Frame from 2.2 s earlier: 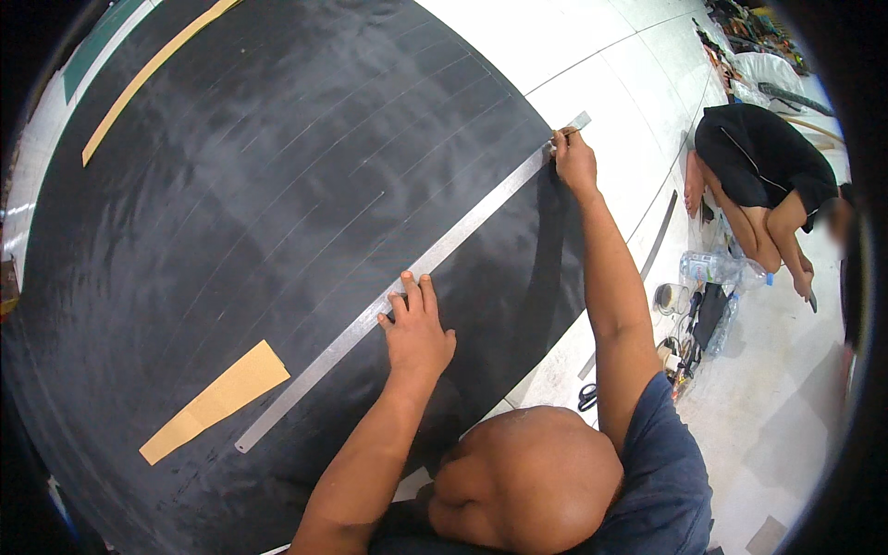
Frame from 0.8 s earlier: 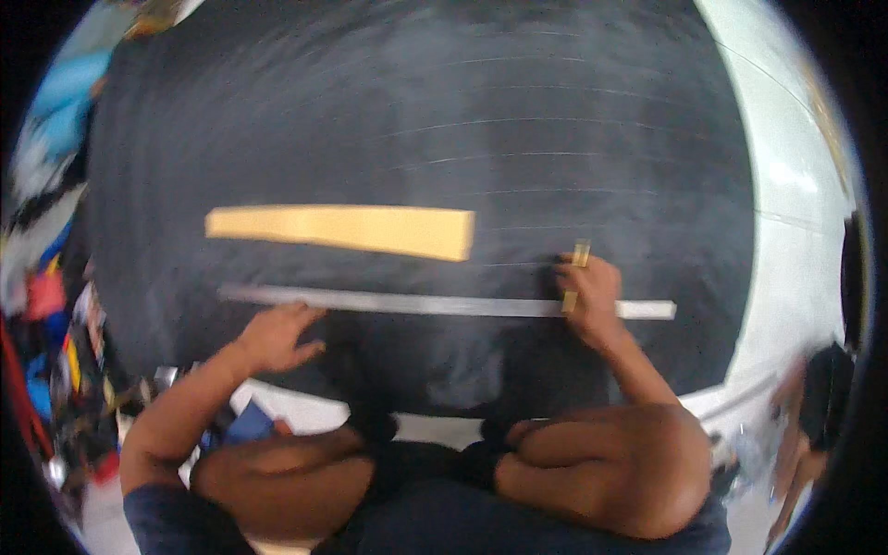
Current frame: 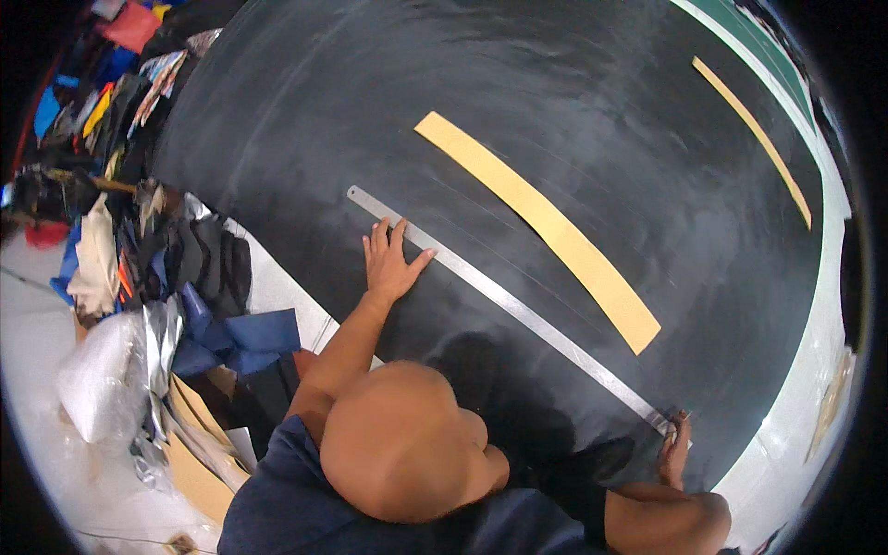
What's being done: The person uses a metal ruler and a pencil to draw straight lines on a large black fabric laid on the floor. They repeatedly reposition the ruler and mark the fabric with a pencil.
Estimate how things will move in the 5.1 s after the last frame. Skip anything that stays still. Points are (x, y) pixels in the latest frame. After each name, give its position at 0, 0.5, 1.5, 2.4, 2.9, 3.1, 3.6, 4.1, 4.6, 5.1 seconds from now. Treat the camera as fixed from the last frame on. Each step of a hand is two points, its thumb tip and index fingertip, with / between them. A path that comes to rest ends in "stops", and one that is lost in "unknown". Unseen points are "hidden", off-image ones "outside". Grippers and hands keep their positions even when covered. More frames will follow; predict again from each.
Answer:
long metal ruler: (511, 304) (506, 295) (466, 272) (464, 274) (508, 312) (523, 328) (516, 332) (512, 334) (512, 334) hidden
wide tan cardboard template strip: (544, 219) (544, 219) (485, 239) (501, 242) (663, 337) (721, 385) (705, 426) stops
wooden pencil: (679, 427) (618, 357) (411, 174) (400, 190) (605, 301) (679, 362) (676, 395) (675, 399) stops
left hand: (427, 253)/(394, 220) (403, 231)/(366, 204) (388, 227)/(370, 210) (388, 231)/(369, 214) (376, 226)/(361, 212) (370, 223)/(354, 209) (371, 233)/(339, 201) stops
right hand: (673, 425)/(677, 413) (632, 193)/(627, 181) (401, 186)/(414, 175) (398, 198)/(404, 189) (602, 304)/(605, 287) (670, 363)/(677, 353) (672, 393)/(677, 387) (667, 400)/(674, 391) stops

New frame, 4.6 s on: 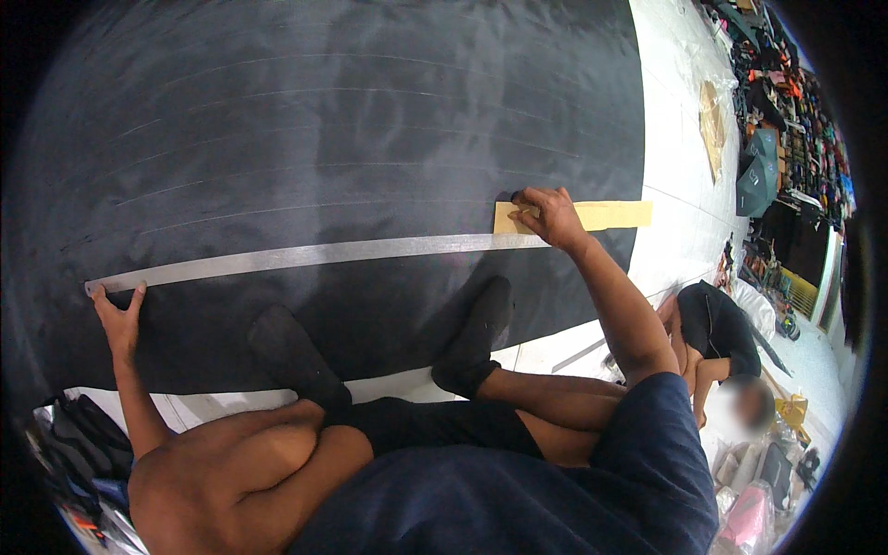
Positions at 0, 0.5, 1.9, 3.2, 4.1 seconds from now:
long metal ruler: (319, 254) hidden (199, 266) (284, 252) (331, 251)
wide tan cardboard template strip: (583, 215) (583, 218) (163, 258) (551, 209) (603, 212)
wooden pencil: (526, 208) (530, 212) (118, 229) hidden (546, 204)
right hand: (518, 216)/(521, 202) (522, 216)/(524, 204) (116, 239)/(118, 225) (473, 183)/(477, 174) (536, 211)/(544, 205)

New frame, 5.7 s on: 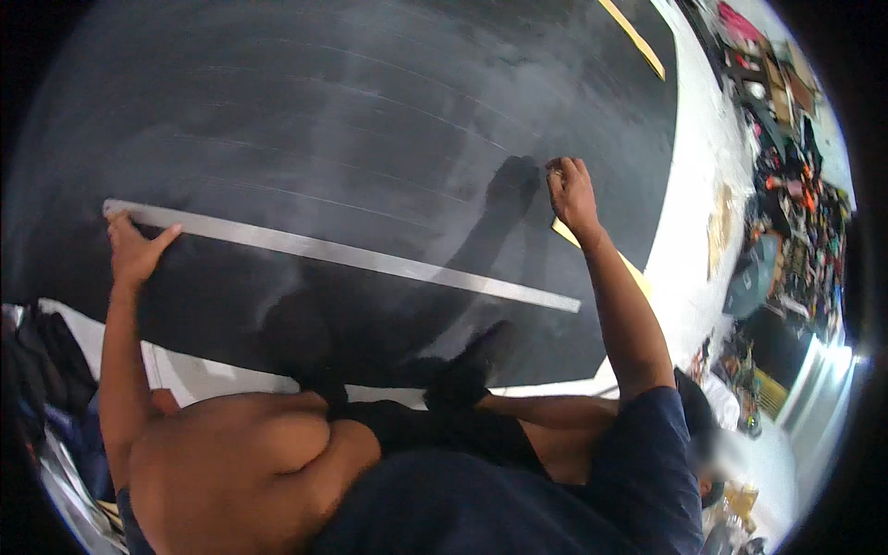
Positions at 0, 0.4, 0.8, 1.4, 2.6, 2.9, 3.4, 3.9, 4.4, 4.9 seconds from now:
long metal ruler: (344, 255) (303, 237) (278, 231) (244, 228) (301, 243) (308, 237) (349, 265) (362, 271) (356, 272) (366, 271)
wooden pencil: (554, 168) (284, 100) (169, 146) (131, 175) (233, 213) (324, 239) (468, 283) (580, 309) (531, 300) (550, 301)
left hand: (177, 224)/(127, 203) (197, 220)/(138, 202) (204, 221)/(140, 201) (206, 222)/(144, 201) (201, 224)/(139, 203) (195, 229)/(139, 202) (177, 227)/(133, 197) (165, 223)/(119, 203) stops
right hand: (548, 166)/(549, 160) (286, 89)/(291, 93) (162, 153)/(173, 147) (129, 177)/(130, 174) (244, 224)/(231, 212) (170, 214)/(167, 205) (462, 282)/(461, 276) (584, 302)/(581, 304) (522, 296)/(525, 292) (308, 258)/(302, 236)

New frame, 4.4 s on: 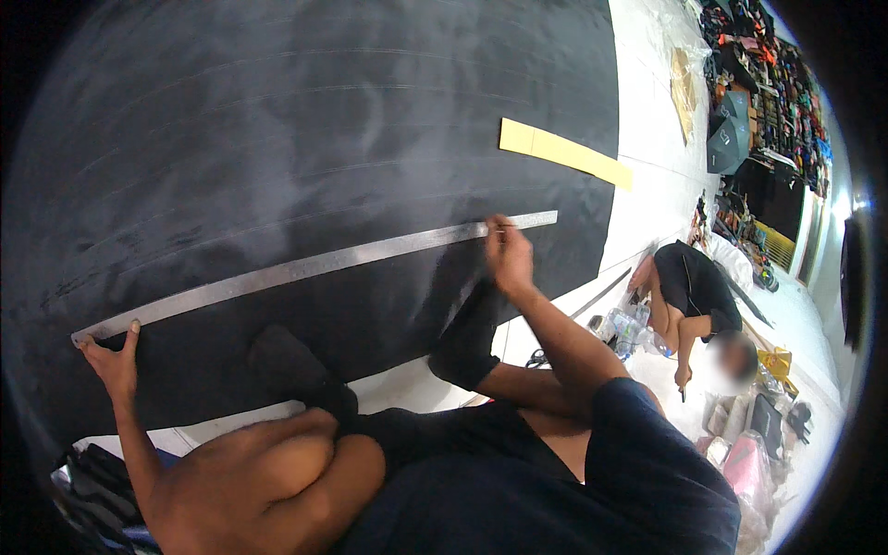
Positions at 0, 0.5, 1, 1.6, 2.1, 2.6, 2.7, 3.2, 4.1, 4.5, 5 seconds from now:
long metal ruler: (316, 265) (324, 262) (326, 257) (448, 230) (467, 224) (488, 227) (483, 229) (479, 228) (503, 221) stops
wooden pencil: (499, 226) (519, 221) (539, 216) (582, 215) (591, 226) stops
left hand: (128, 326)/(85, 336) (132, 326)/(85, 336) (125, 321)/(83, 323) (205, 302)/(172, 302) (223, 278)/(196, 254) (312, 280)/(259, 277) (314, 281)/(260, 279) (309, 275)/(257, 279) (300, 272)/(251, 275) (292, 273)/(245, 273) (292, 272)/(245, 273)
right hand: (487, 226)/(490, 219) (249, 300)/(232, 285) (528, 234)/(526, 217) (561, 221)/(570, 206) (574, 216)/(583, 213) (586, 208)/(595, 208) stops

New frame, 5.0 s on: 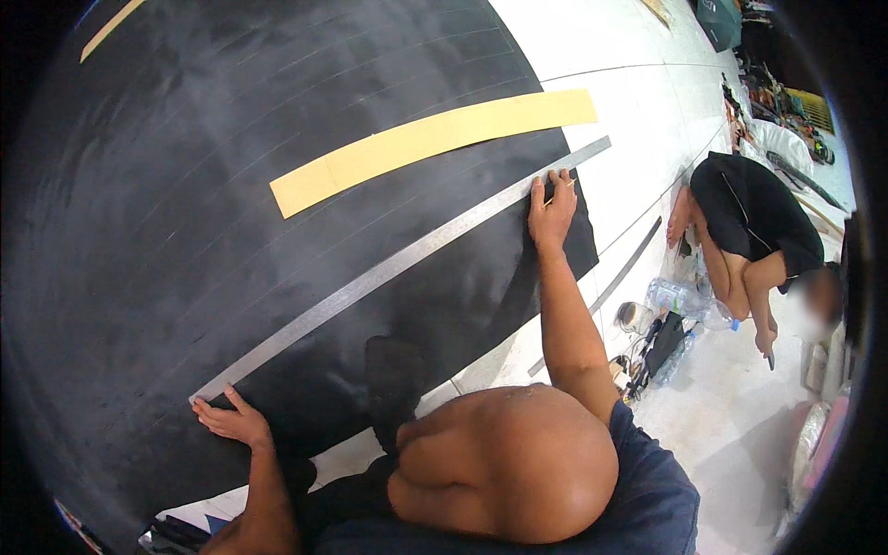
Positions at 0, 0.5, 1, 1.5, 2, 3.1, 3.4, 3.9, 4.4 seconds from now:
long metal ruler: (400, 262) (397, 261) (402, 260) (408, 256) (414, 255) (420, 250) (416, 250) (417, 254) (366, 310)
wooden pencil: (561, 191) (557, 191) (561, 192) (570, 181) (468, 222) (587, 160) (544, 178) (465, 229) (446, 264)
left hand: (224, 387)/(193, 398) (223, 387)/(192, 397) (382, 336)/(360, 297) (450, 315)/(428, 254) (447, 313)/(426, 252) (444, 313)/(424, 250) (444, 313)/(424, 252) (430, 324)/(409, 267) (358, 371)/(345, 334)
right hand: (535, 181)/(551, 171) (534, 181)/(551, 171) (536, 182)/(553, 172) (548, 182)/(560, 173) (453, 226)/(448, 215) (572, 157)/(573, 156) (537, 182)/(537, 177) (450, 232)/(446, 219) (439, 262)/(430, 246)

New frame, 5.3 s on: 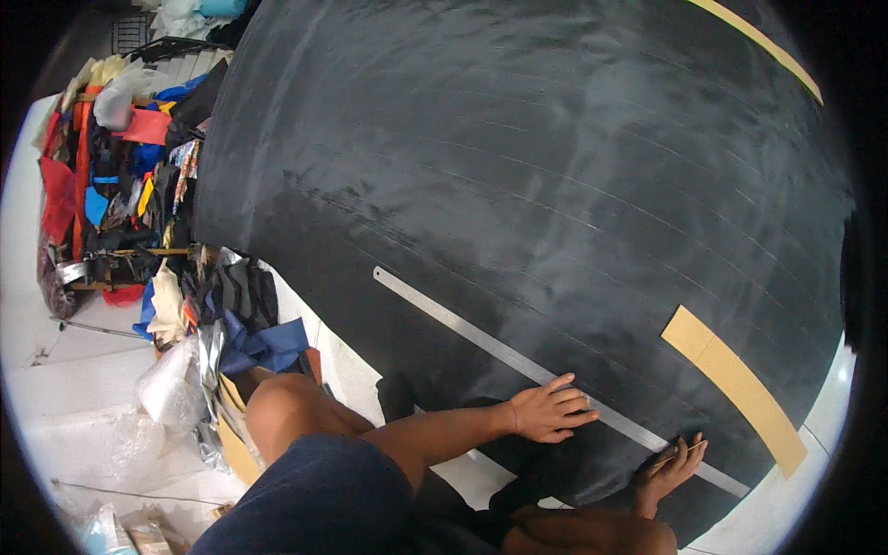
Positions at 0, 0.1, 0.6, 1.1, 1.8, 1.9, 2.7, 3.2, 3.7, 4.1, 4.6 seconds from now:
long metal ruler: (558, 384) (557, 384) (586, 361) (518, 343) (497, 334) (490, 332) (435, 305) (403, 299) (395, 299) stops
wide tan cardboard template strip: (740, 386) (740, 386) (740, 386) (740, 386) (740, 386) (740, 386) (606, 324) (368, 266) (363, 273) stops
wooden pencil: (681, 452) (685, 449) (718, 439) (679, 455) hidden hidden hidden (349, 218) (345, 225) (341, 235) (341, 235)
left hand: (571, 435)/(597, 414) (572, 435)/(599, 412) (418, 316)/(431, 281) (419, 317)/(412, 288) (374, 279)/(342, 257) (368, 278)/(335, 256) (358, 262)/(327, 248) (356, 263)/(327, 249) (358, 265)/(330, 250) (350, 266)/(330, 253) (350, 266)/(330, 253)
right hand: (675, 451)/(685, 439) (677, 448)/(687, 437) (726, 425)/(738, 415) (677, 439)/(694, 426) (728, 347)/(733, 325) (717, 332)/(729, 307) (563, 274)/(568, 250) (344, 228)/(350, 215) (341, 233)/(345, 222) (339, 237)/(342, 228) (339, 238)/(342, 229)

